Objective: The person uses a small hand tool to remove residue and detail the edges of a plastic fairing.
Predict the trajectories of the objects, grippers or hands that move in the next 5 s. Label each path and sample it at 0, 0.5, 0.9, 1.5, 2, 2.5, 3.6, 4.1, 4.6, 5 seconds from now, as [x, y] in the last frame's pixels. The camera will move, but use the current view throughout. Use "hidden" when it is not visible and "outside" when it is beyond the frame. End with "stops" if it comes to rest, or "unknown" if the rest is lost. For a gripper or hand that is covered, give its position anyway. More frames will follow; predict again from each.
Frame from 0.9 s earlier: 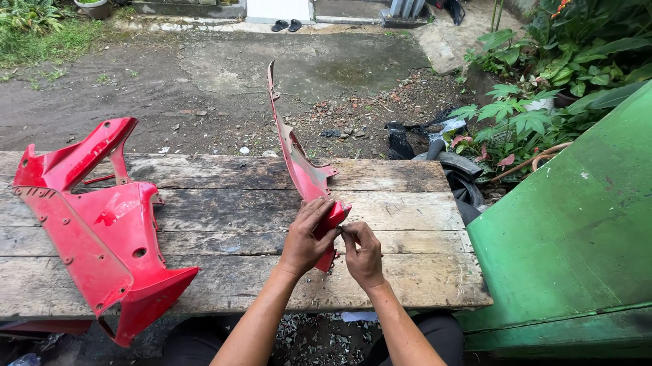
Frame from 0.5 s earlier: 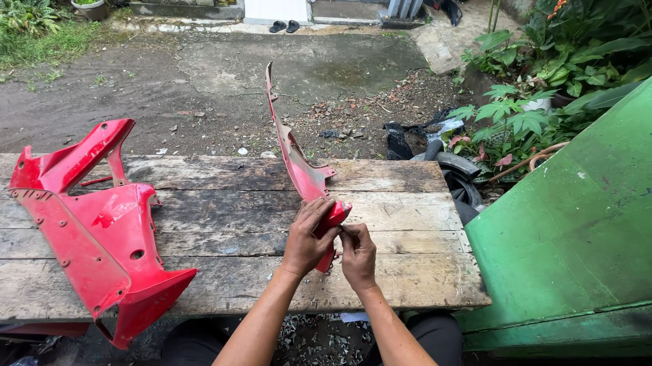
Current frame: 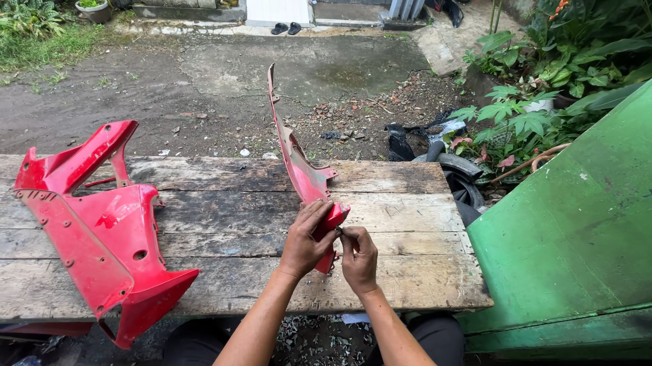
small orange-handled blade tool: [347, 237] [366, 249] [352, 236] [354, 243] [369, 248] [351, 239] [342, 238] [343, 235] [348, 238] [362, 242]

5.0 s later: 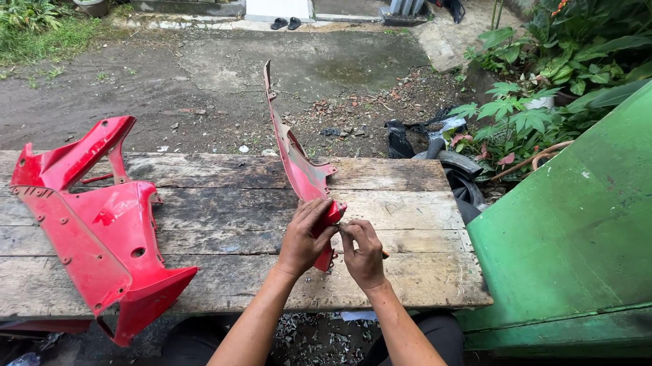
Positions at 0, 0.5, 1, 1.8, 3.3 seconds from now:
small orange-handled blade tool: [363, 241] [349, 237] [363, 237] [352, 237] [343, 237]

